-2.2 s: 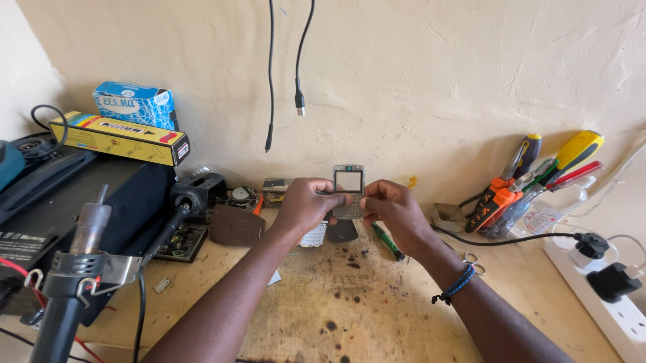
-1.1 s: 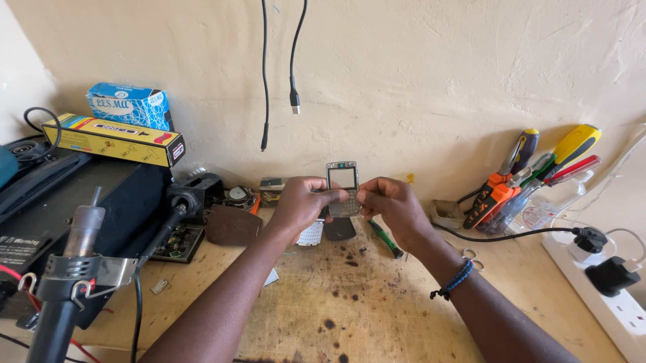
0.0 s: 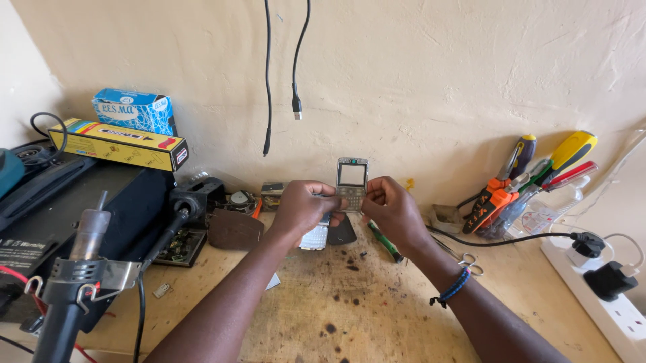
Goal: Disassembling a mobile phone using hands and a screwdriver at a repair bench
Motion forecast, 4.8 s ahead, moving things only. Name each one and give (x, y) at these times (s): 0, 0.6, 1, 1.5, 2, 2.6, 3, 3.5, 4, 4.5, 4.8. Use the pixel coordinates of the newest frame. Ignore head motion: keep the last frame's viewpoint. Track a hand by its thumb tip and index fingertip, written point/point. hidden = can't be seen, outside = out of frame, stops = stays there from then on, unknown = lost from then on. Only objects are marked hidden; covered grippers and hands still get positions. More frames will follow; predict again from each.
phone front cover with keypad: (351, 185) (354, 180) (359, 184) (361, 186) (355, 179) (358, 178) (345, 172) (350, 175) (357, 168) (358, 174) (357, 175)
left hand: (347, 202)/(345, 197) (347, 203)/(347, 196) (347, 204)/(350, 199) (347, 207)/(351, 199) (341, 197)/(343, 189) (351, 192)/(353, 185) (336, 179)/(342, 179) (337, 180)/(343, 182) (347, 192)/(350, 189) (344, 195)/(347, 195) (347, 197)/(348, 186)
right hand: (358, 202)/(362, 193) (364, 198)/(365, 193) (373, 200)/(364, 190) (369, 202)/(365, 192) (363, 201)/(360, 193) (367, 203)/(367, 192) (374, 188)/(370, 175) (367, 193)/(361, 176) (372, 190)/(370, 177) (371, 195)/(370, 184) (371, 196)/(370, 186)

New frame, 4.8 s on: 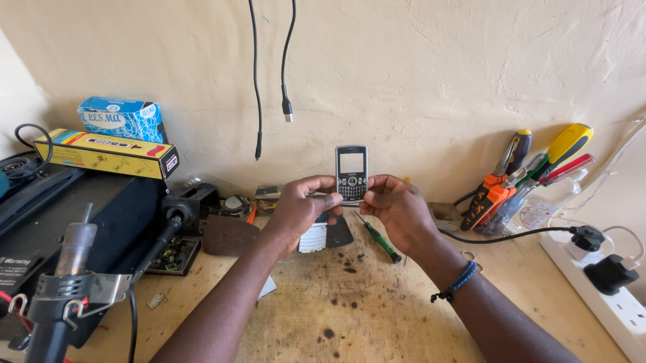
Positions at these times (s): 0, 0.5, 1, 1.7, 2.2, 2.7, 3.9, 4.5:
phone front cover with keypad: (351, 174) (352, 178) (348, 178) (348, 174) (349, 174) (363, 185) (355, 191) (350, 187)
left hand: (341, 197)/(343, 187) (339, 198)/(341, 186) (336, 198)/(335, 186) (333, 193)/(335, 181) (336, 190)/(336, 182) (347, 198)/(344, 191) (337, 186)/(342, 188) (334, 182)/(339, 187)
right hand: (366, 196)/(365, 185) (368, 189)/(365, 184) (365, 192)/(362, 186) (359, 192)/(360, 187) (360, 191)/(360, 186) (351, 194)/(348, 187) (344, 199)/(341, 195) (346, 199)/(347, 194)

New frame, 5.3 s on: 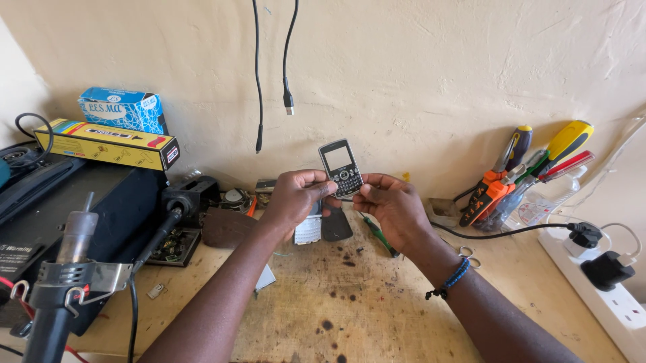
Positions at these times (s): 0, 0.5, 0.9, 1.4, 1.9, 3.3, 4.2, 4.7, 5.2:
phone front cover with keypad: (341, 168) (342, 166) (346, 169) (348, 173) (316, 202) (312, 203) (331, 175) (333, 182) (333, 188)
phone body with white key contact pad: (310, 216) (310, 216) (310, 223) (309, 213) (302, 205) (307, 204) (326, 177) (330, 183) (329, 190)
left hand: (336, 185)/(337, 185) (332, 181)/(337, 185) (339, 189)/(341, 190) (301, 154)/(327, 173) (266, 156)/(316, 167) (311, 186)/(311, 160) (327, 184)/(328, 148) (329, 181)/(322, 148) (320, 171)/(323, 160)
right hand: (362, 188)/(357, 180) (362, 189)/(359, 177) (341, 197)/(361, 161) (336, 201)/(361, 168) (308, 225)/(327, 193) (309, 230)/(323, 191) (332, 207)/(342, 167) (329, 208)/(333, 170) (345, 197)/(342, 178)

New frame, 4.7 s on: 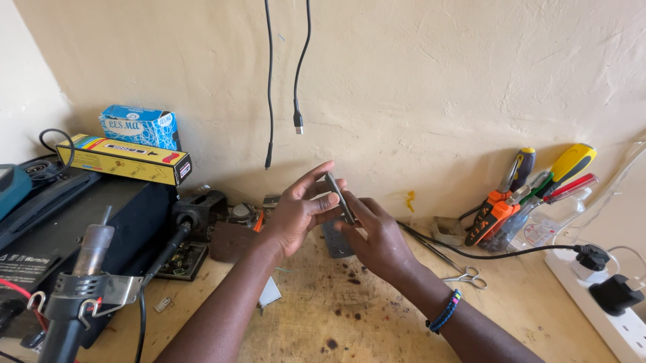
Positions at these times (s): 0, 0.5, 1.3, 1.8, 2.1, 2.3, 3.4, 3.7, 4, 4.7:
phone front cover with keypad: (341, 199) (340, 205) (351, 207) (354, 211) (360, 218) (366, 206) (356, 202) (358, 206) (354, 214) hidden
phone body with white key contact pad: (338, 200) (337, 206) (348, 208) (353, 204) (360, 210) (367, 207) (356, 200) (357, 200) (354, 209) (332, 190)
left hand: (337, 197)/(331, 165) (328, 188)/(331, 177) (349, 202)/(350, 190) (350, 209)/(349, 202) (363, 218)/(361, 207) (360, 213)/(359, 202) (351, 207)/(352, 193) (345, 197)/(346, 186) (344, 206)/(351, 200) (337, 192)/(335, 182)
right hand: (337, 225)/(342, 187) (353, 214)/(350, 194) (351, 209)/(352, 196) (354, 205)/(360, 188) (364, 205)/(364, 195) (379, 196)/(379, 185) (364, 204)/(364, 192) (364, 204)/(363, 191) (359, 204)/(356, 193) (371, 246)/(376, 238)

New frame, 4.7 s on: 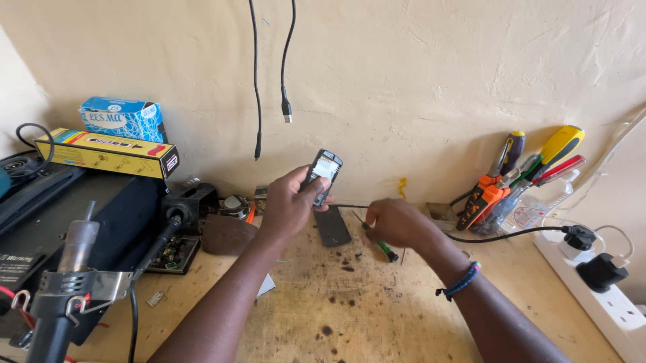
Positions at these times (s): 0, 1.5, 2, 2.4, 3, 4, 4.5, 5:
phone body with white key contact pad: (321, 178) (302, 201) (307, 207) stops
small green screwdriver: (380, 240) (371, 183) (370, 182) (368, 182) (368, 184) (360, 183) (356, 190) (352, 189)
left hand: (326, 180)/(324, 171) (317, 189)/(316, 180) (325, 188)/(324, 182) (325, 190)/(322, 180) (327, 194)/(321, 177) (328, 194)/(329, 184) stops
right hand: (363, 234)/(367, 226) (378, 177)/(385, 173) (379, 176)/(388, 174) (376, 177)/(385, 175) (374, 180)/(383, 177) (367, 182)/(374, 180) (353, 191)/(355, 187) (353, 181)/(352, 175)

